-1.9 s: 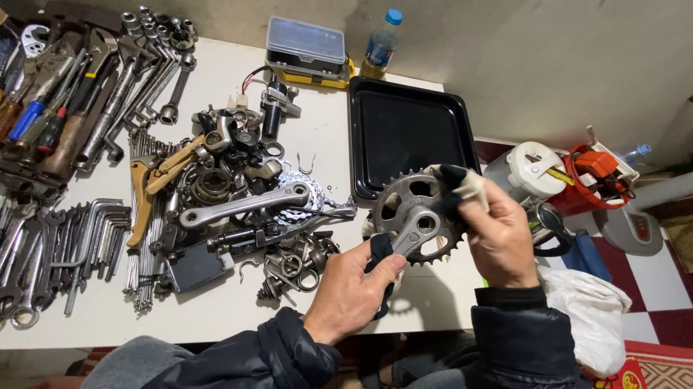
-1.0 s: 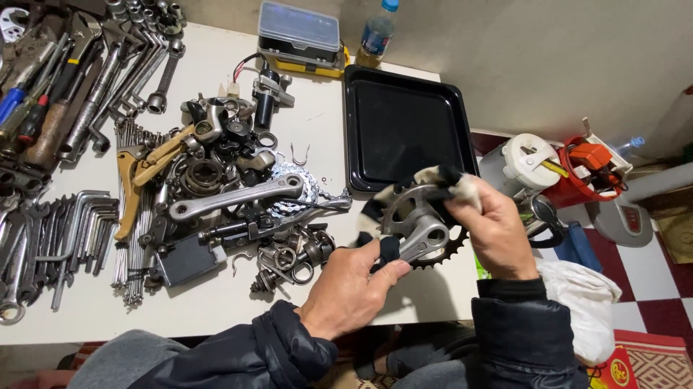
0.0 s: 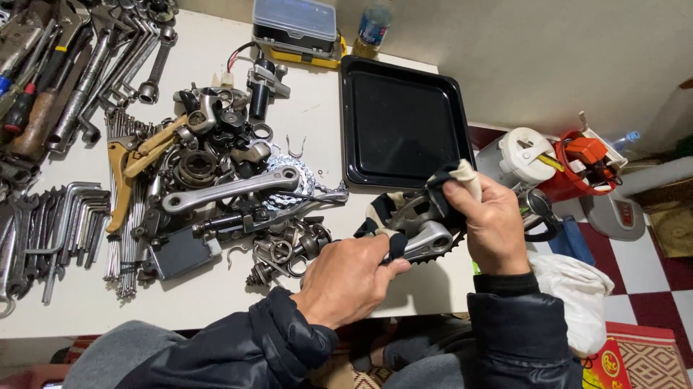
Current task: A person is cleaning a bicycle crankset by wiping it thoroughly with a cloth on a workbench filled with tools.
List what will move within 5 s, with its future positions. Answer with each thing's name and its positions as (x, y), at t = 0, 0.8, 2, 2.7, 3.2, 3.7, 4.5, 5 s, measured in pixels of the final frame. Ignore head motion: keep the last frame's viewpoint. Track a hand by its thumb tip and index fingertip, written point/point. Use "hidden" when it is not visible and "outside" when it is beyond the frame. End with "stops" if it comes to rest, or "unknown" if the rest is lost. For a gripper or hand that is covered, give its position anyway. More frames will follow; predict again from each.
silver bicycle crankset: (428, 238) (429, 242) (357, 226) (348, 245) (359, 242) (358, 243) stops
black and cream striped cloth: (446, 186) (450, 199) (369, 192) (358, 199) (378, 199) (380, 204) (392, 198) (361, 199)
left hand: (407, 266)/(376, 264) (389, 267)/(371, 262) (293, 152)/(319, 152) (297, 138)/(329, 162) (326, 124)/(344, 158) (317, 135)/(333, 159) (309, 134)/(329, 149) (311, 137)/(332, 151)
right hand: (447, 186)/(442, 179) (443, 197)/(445, 189) (405, 205)/(401, 203) (375, 220)/(370, 201) (388, 210)/(393, 202) (395, 224)/(400, 212) (427, 181)/(436, 179) (391, 225)/(378, 211)

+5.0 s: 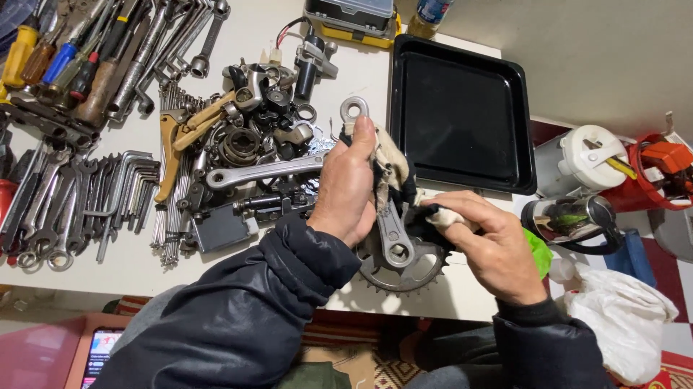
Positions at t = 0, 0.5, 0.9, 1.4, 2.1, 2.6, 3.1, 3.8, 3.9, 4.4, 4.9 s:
silver bicycle crankset: (393, 238) (395, 241) (395, 246) (389, 232) (386, 228) (393, 232) (383, 222) (377, 216) stops
black and cream striped cloth: (406, 192) (409, 190) (412, 189) (401, 184) (401, 180) (400, 179) (399, 172) (386, 179) (384, 175) (414, 158) (398, 167)
left hand: (358, 121)/(379, 137) (359, 128)/(375, 144) (379, 128)/(398, 149) (353, 111)/(370, 134) (347, 111)/(366, 130) (354, 117)/(373, 136) (329, 96)/(352, 111) (317, 96)/(328, 120) (314, 108)/(332, 124) (307, 98)/(327, 111) (315, 90)/(336, 107)
right hand: (437, 224)/(424, 207) (422, 210)/(428, 197) (418, 221)/(431, 206) (420, 234)/(408, 218) (420, 236)/(416, 222) (410, 207)/(424, 192) (442, 235)/(441, 202) (405, 222)/(424, 179) (405, 216)/(425, 182) (469, 186)/(459, 167) (415, 234)/(407, 192)

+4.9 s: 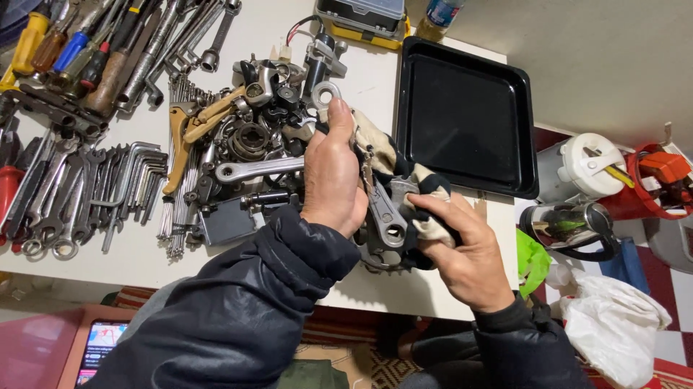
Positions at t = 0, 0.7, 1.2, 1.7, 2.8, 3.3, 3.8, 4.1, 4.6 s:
silver bicycle crankset: (387, 218) (390, 215) (378, 219) (381, 225) (387, 240) (394, 241) (402, 247) (393, 241) (399, 242)
black and cream striped cloth: (409, 173) (395, 173) (425, 177) (423, 185) (401, 187) (406, 189) stops
left hand: (331, 93)/(348, 110) (323, 97)/(341, 116) (324, 95)/(346, 113) (337, 98)/(360, 117) (358, 115)/(374, 137) (354, 118)/(372, 144) (361, 128)/(381, 150) (358, 119)/(374, 143) (358, 128)/(376, 149)
right hand: (423, 240)/(417, 197) (419, 226)/(428, 189) (499, 184)/(490, 177) (493, 199)/(435, 195) (409, 228)/(403, 215) (423, 217)/(422, 206) (441, 197)/(436, 184) (433, 219)/(425, 194) (438, 190)/(442, 182)

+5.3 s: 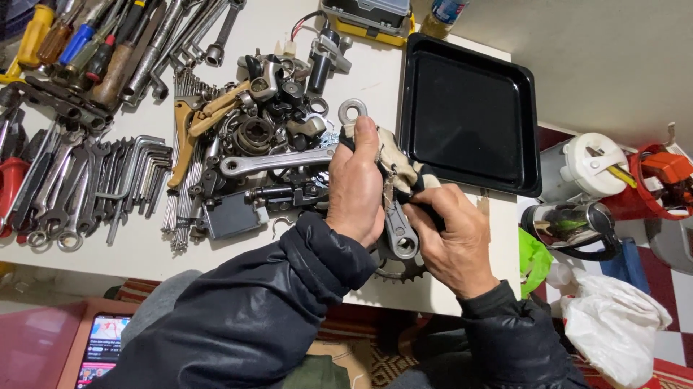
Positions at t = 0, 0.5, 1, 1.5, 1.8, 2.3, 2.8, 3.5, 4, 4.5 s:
silver bicycle crankset: (398, 230) (395, 222) (397, 221) (394, 219) (398, 223) (391, 225) (398, 236) (396, 222) (388, 205) (387, 199)
black and cream striped cloth: (406, 176) (406, 167) (408, 170) (406, 168) (407, 172) (408, 173) (413, 182) (421, 172) (414, 149) (402, 137)
left hand: (361, 120)/(377, 137) (339, 108)/(360, 129) (334, 118)/(356, 134) (330, 100)/(354, 118) (337, 106)/(359, 121) (340, 105)/(367, 127) (367, 117)/(389, 140) (341, 97)/(370, 116) (318, 84)/(346, 102) (300, 82)/(327, 101)
right hand: (408, 205)/(411, 201) (428, 223)/(434, 216) (429, 196)/(436, 191) (433, 211)/(445, 182) (440, 203)/(445, 188) (435, 201)/(441, 189) (425, 204)/(428, 189) (450, 206)/(458, 191) (447, 205)/(457, 191) (419, 215)/(425, 204)

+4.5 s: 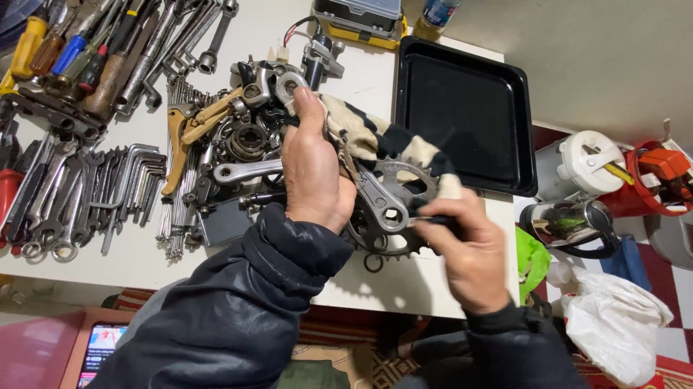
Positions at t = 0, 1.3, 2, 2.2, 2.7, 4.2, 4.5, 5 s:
silver bicycle crankset: (382, 205) (384, 219) (386, 205) (384, 209) stops
black and cream striped cloth: (395, 144) (393, 166) (400, 151) (396, 155) (400, 153) (399, 158) (385, 158) (394, 161)
left hand: (292, 91)/(320, 108) (309, 114)/(334, 131) (292, 99)/(327, 114) (297, 98)/(327, 114) (299, 96)/(331, 114) (300, 94)/(331, 112) (297, 105)/(331, 121) (301, 103)/(329, 113)
right hand: (415, 220)/(420, 209) (408, 213)/(411, 200) (455, 181)/(460, 170) (431, 199)/(446, 177) (423, 202)/(430, 193) (446, 200)/(455, 177) (437, 204)/(448, 188) (441, 209)/(458, 198)

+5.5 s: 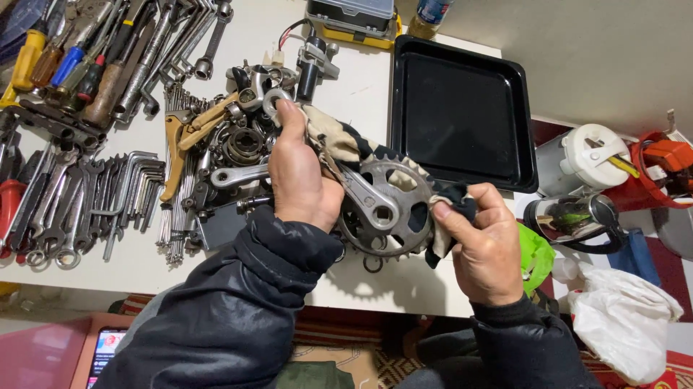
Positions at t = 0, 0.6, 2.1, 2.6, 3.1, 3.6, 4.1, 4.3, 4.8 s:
silver bicycle crankset: (374, 203) (390, 199) (385, 195) (403, 187) (450, 203) (442, 240) (445, 246) (450, 236) (446, 213)
black and cream striped cloth: (379, 151) (370, 146) (365, 144) (364, 136) (390, 161) (383, 269) (388, 284) (395, 278) (407, 263)
left hand: (279, 102)/(312, 111) (285, 108)/(322, 117) (281, 110)/(320, 111) (272, 98)/(295, 117) (348, 139)/(370, 157) (398, 237)/(368, 265) (392, 266)/(381, 278) (402, 254)/(389, 271) (404, 243)/(397, 264)
right hand: (436, 205)/(451, 197) (456, 177)/(465, 167) (419, 202)/(432, 181) (438, 190)/(455, 160) (492, 194)/(501, 158) (464, 213)/(477, 167) (465, 214)/(476, 176) (492, 186)/(494, 175) (499, 198)/(483, 169)

